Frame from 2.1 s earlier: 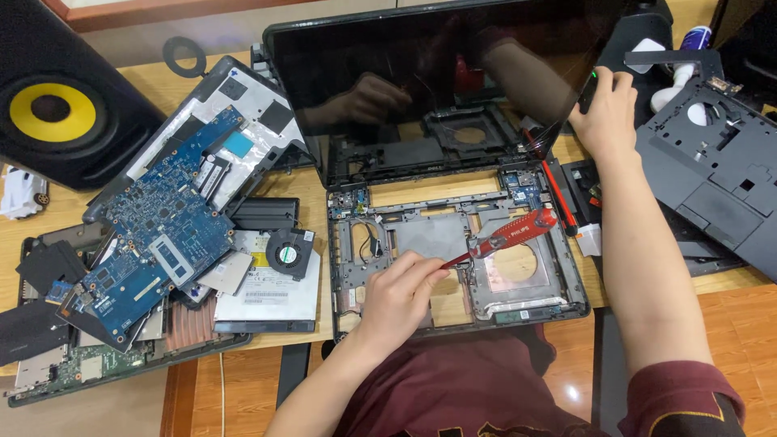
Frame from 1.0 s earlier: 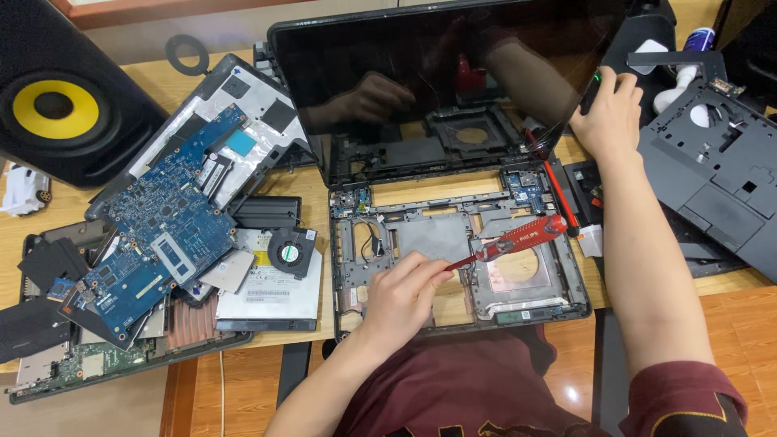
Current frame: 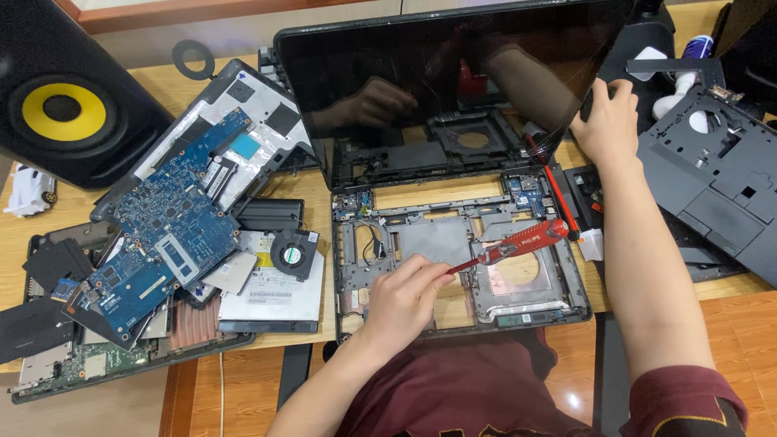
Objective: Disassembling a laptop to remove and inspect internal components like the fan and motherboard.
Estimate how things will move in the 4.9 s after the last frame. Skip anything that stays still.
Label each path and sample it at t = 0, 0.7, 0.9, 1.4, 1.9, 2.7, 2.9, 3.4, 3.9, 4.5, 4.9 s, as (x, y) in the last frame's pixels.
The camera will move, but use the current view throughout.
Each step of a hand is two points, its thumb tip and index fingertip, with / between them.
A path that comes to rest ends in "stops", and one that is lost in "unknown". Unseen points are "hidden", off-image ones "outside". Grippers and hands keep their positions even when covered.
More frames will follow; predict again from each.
red-handled screwdriver: (506, 248) (506, 247) (507, 247) (506, 247) (507, 246) (519, 252) (501, 239) (502, 267) (502, 249) (491, 250) (490, 251)
right hand: (570, 112)/(595, 80) (569, 111)/(592, 80) (569, 111)/(593, 80) (569, 112)/(597, 82) (568, 111)/(594, 81) (580, 115)/(596, 85) (583, 115)/(598, 88) (580, 116)/(592, 88) (579, 118)/(593, 90) (586, 119)/(606, 93) (580, 118)/(605, 88)

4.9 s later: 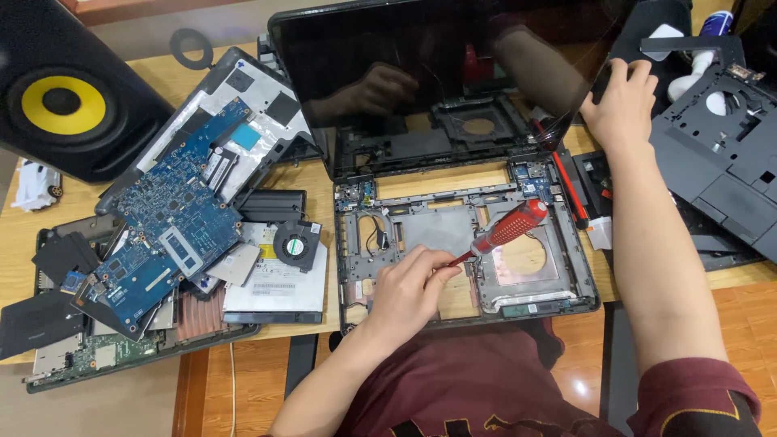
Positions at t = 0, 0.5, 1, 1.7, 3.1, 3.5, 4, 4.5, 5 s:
red-handled screwdriver: (492, 238) (492, 238) (489, 246) (490, 247) (638, 124) (664, 143) (631, 148) (602, 149) (585, 145)
left hand: (454, 268)/(448, 262) (454, 267)/(448, 262) (454, 271)/(446, 265) (453, 272)/(446, 265) (499, 189)/(518, 172) (495, 196)/(522, 175) (493, 198)/(512, 179) stops
right hand: (587, 98)/(614, 65) (586, 98)/(607, 69) (584, 98)/(607, 68) (617, 82)/(629, 58) (634, 98)/(632, 117) (681, 119)/(664, 136) (635, 128)/(627, 144) (589, 137)/(590, 144) (580, 136)/(585, 145)

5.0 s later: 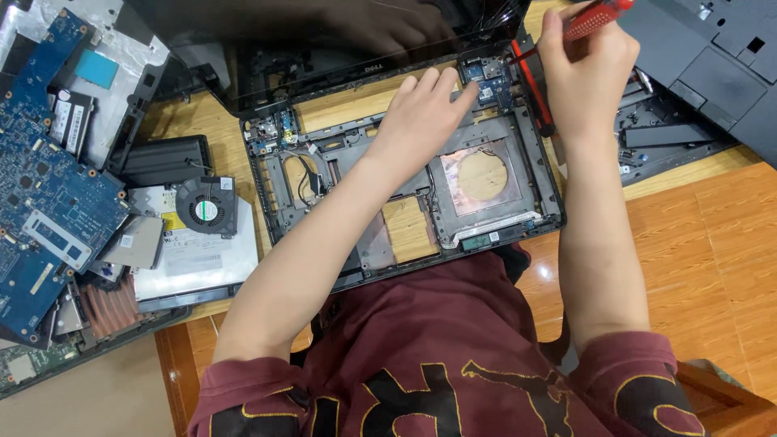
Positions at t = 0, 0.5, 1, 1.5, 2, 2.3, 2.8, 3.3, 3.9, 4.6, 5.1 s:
red-handled screwdriver: (562, 32) (558, 31) (581, 35) (578, 34) (561, 49) (546, 46) (523, 44) (506, 30) (499, 35) (511, 26) (510, 17)
left hand: (446, 112)/(471, 82) (447, 112)/(473, 78) (443, 110)/(459, 76) (441, 110)/(451, 83) (443, 110)/(452, 83) (444, 109)/(452, 83) (444, 112)/(450, 91) (446, 111)/(458, 82) (486, 76)/(490, 69) (503, 68)/(503, 27) (496, 58)/(497, 34)
right hand: (556, 18)/(562, 31) (548, 22)/(550, 30) (576, 12)/(583, 29) (575, 11)/(575, 28) (552, 22)/(558, 36) (534, 33)/(539, 36) (497, 57)/(516, 47) (493, 51)/(510, 33) (484, 52)/(490, 14) (516, 14)/outside (496, 19)/outside

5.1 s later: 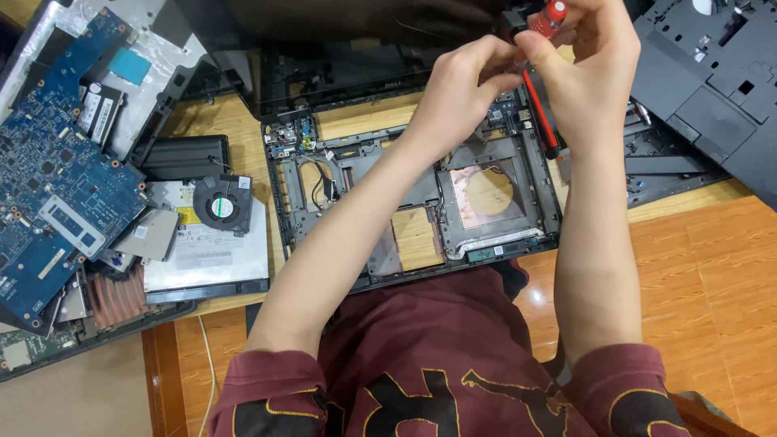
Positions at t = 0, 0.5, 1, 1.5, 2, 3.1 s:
red-handled screwdriver: (534, 36) (538, 39) (535, 38) (538, 37) (541, 31) (553, 23)
left hand: (517, 75)/(519, 52) (523, 77)/(531, 50) (531, 75)/(524, 37) (531, 81)/(515, 51) (526, 76)/(510, 50) (527, 70)/(529, 56)
right hand: (521, 37)/(551, 11) (532, 36)/outside (538, 34)/(549, 7) (535, 32)/(552, 0) (533, 24)/outside (537, 14)/outside

